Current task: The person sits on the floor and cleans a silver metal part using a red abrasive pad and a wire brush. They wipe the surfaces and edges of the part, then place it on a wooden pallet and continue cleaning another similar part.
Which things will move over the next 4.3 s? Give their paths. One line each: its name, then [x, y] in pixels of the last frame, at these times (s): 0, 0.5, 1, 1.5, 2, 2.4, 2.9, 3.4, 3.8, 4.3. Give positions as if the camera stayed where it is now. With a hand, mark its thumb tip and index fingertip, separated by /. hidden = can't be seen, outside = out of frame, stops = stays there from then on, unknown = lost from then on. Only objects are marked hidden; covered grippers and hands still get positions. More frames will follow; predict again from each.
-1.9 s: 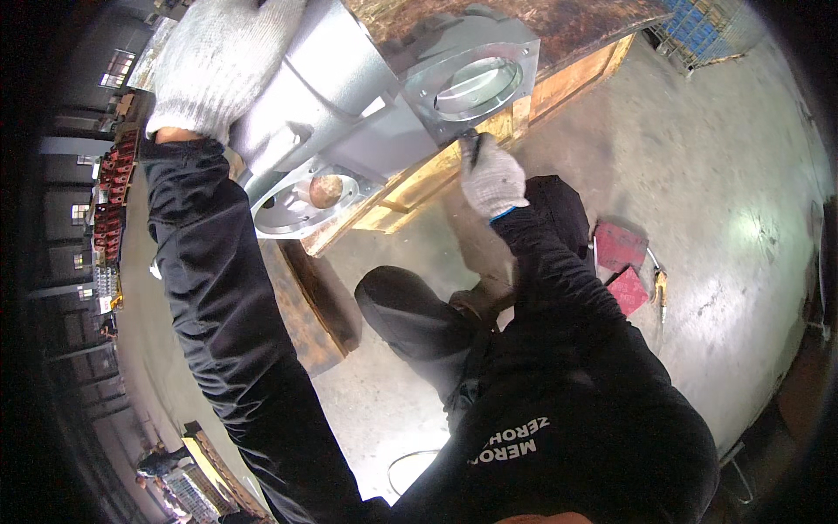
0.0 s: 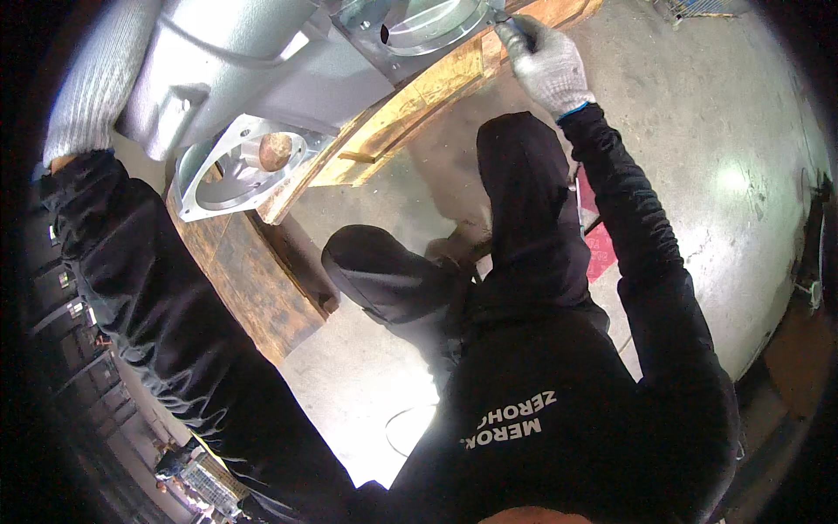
large silver metal housing: hidden [278, 66] [306, 52] [272, 64] [274, 70] [274, 70] [268, 74] [266, 82] [274, 71] [278, 73]
blue-handled deburring tool: [511, 29] [448, 69] outside [484, 114] [475, 60] [450, 128] [422, 81] [454, 35] [473, 83] [477, 102]
right hand: [499, 29]/[509, 24] [445, 70]/[452, 61] outside [448, 119]/[456, 88] [466, 69]/[467, 48] [447, 129]/[453, 120] [427, 84]/[433, 64] [474, 45]/[482, 23] [458, 92]/[455, 85] [474, 108]/[474, 87]

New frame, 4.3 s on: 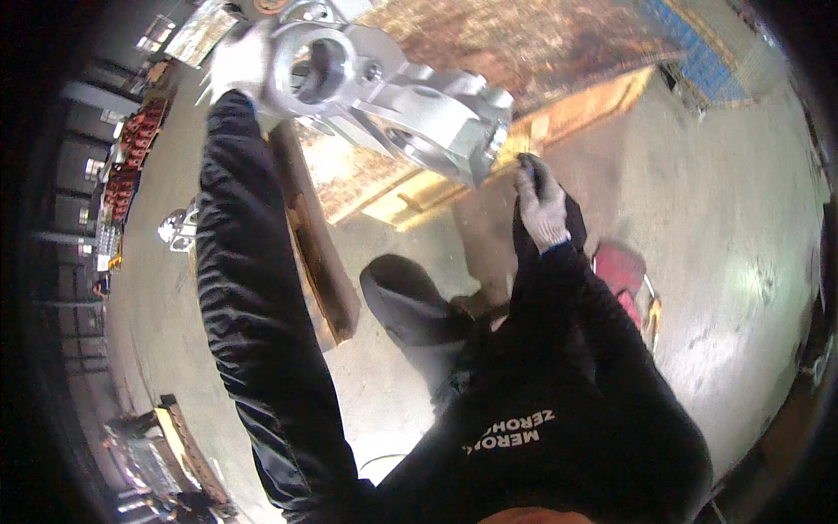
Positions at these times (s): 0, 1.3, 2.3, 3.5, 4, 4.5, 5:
large silver metal housing: [386, 102] [357, 98] [383, 99] [380, 105] [365, 104] [372, 113] [376, 111]
blue-handled deburring tool: [526, 168] hidden [358, 11] [491, 95] [461, 206] [452, 161] [448, 216]
left hand: [270, 16]/[264, 23] [288, 3]/[280, 15] [290, 6]/[281, 17] [269, 30]/[245, 53] outside [311, 112]/[297, 119] [328, 118]/[322, 133]
right hand: [523, 171]/[526, 156] [386, 125]/[380, 103] [360, 13]/[374, 2] [479, 98]/[470, 102] [450, 215]/[452, 184] [454, 170]/[451, 149] [442, 220]/[446, 205]

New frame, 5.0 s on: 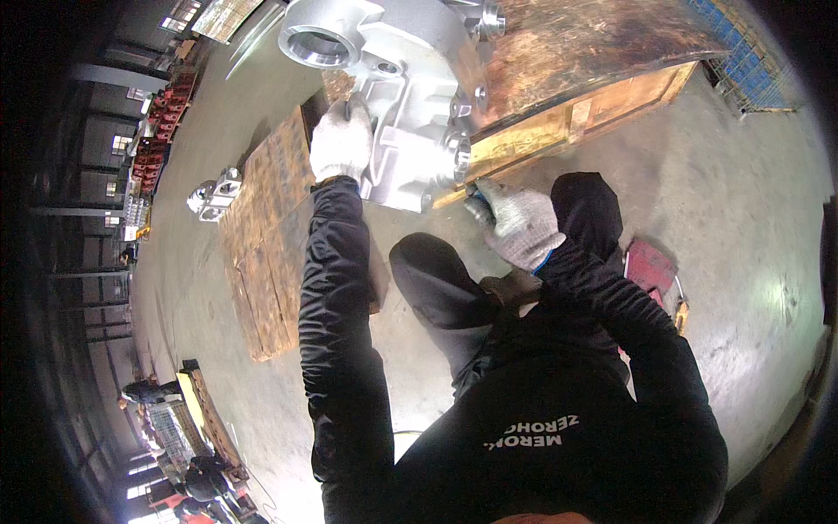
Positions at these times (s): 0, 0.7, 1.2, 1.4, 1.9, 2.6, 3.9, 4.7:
large silver metal housing: [406, 89] [408, 93] [428, 85] [413, 74] [443, 82] [420, 84] [407, 93] [428, 82]
blue-handled deburring tool: [479, 200] [478, 118] [502, 181] [501, 177] [520, 135] [502, 155] [506, 152] [586, 63]
left hand: [355, 96]/[350, 111] [346, 95]/[327, 94] outside outside outside outside outside outside
right hand: [474, 204]/[478, 188] [482, 133]/[487, 121] [484, 181]/[480, 175] [487, 180]/[484, 168] [518, 141]/[520, 124] [493, 153]/[505, 152] [500, 153]/[495, 154] [574, 63]/[586, 49]

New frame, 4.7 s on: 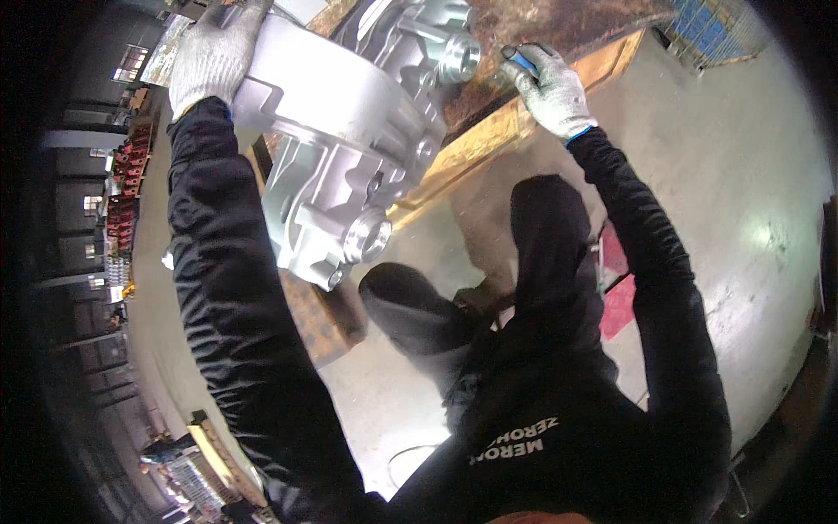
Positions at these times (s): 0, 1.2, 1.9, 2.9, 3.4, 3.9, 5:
large silver metal housing: [356, 118] [338, 109] [334, 115] [337, 111] [342, 107] [346, 103] [364, 94]
blue-handled deburring tool: [521, 62] [512, 116] [480, 130] [476, 69] [506, 99] [518, 88] [530, 120]
left hand: [256, 3]/[222, 12] outside outside outside unknown
right hand: [508, 64]/[520, 45] [490, 119]/[502, 89] [466, 127]/[482, 128] [461, 81]/[478, 77] [488, 102]/[496, 93] [488, 85]/[494, 76] [484, 135]/[512, 94]

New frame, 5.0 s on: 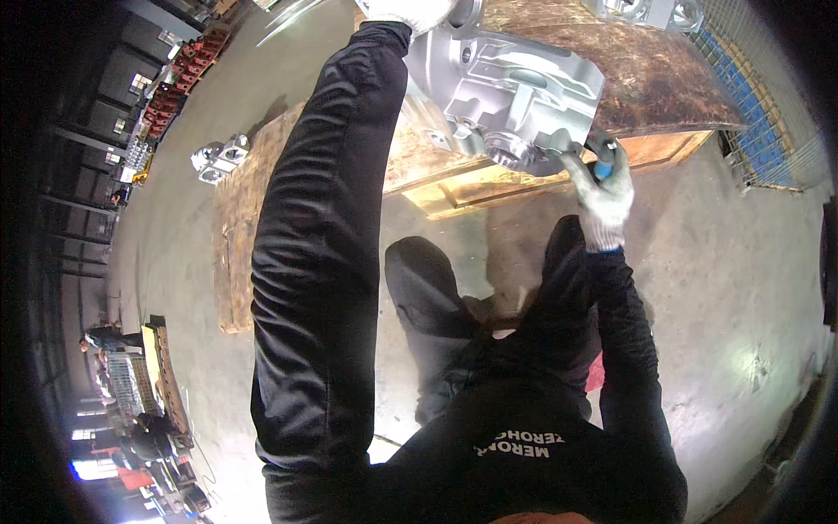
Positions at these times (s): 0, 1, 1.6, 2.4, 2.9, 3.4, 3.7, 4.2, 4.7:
blue-handled deburring tool: [604, 162] [503, 167] [484, 142] [499, 152] [605, 110] [608, 187] [592, 140] [565, 185] [582, 129]
right hand: [564, 158]/[596, 137] [484, 166]/[501, 153] [455, 142]/[485, 132] [482, 147]/[499, 142] [605, 79]/[593, 88] [585, 183]/[596, 171] [585, 146]/[592, 123] [561, 191]/[565, 180] [582, 134]/[592, 125]

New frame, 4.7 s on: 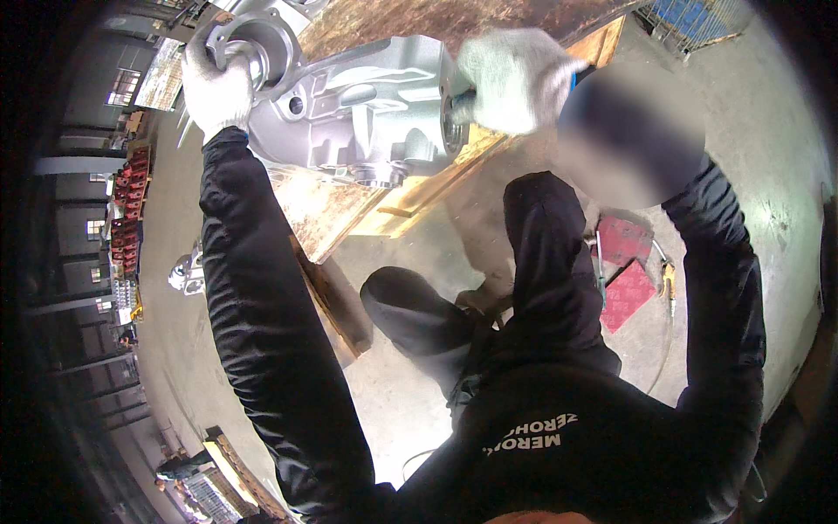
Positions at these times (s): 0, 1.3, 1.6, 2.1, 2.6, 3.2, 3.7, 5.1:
large silver metal housing: [343, 105] [346, 105] [346, 105] [346, 104] [344, 103] [352, 101] [332, 127] [330, 115]
blue-handled deburring tool: [465, 100] [487, 121] [484, 123] [480, 131] [474, 160] [473, 80] [491, 42] [357, 36]
left hand: [236, 49]/[213, 23] [232, 56]/[214, 26] [231, 56]/[211, 28] [236, 49]/[216, 23] [233, 50]/[214, 24] [253, 34]/[226, 18] [249, 41]/[231, 24] [243, 27]/[241, 12]
right hand: [465, 106]/[476, 87] [477, 121]/[485, 110] [476, 124]/[484, 117] [470, 135]/[478, 122] [463, 163]/[467, 149] [462, 36]/[454, 48] [450, 42]/[459, 39] [347, 52]/[372, 39]

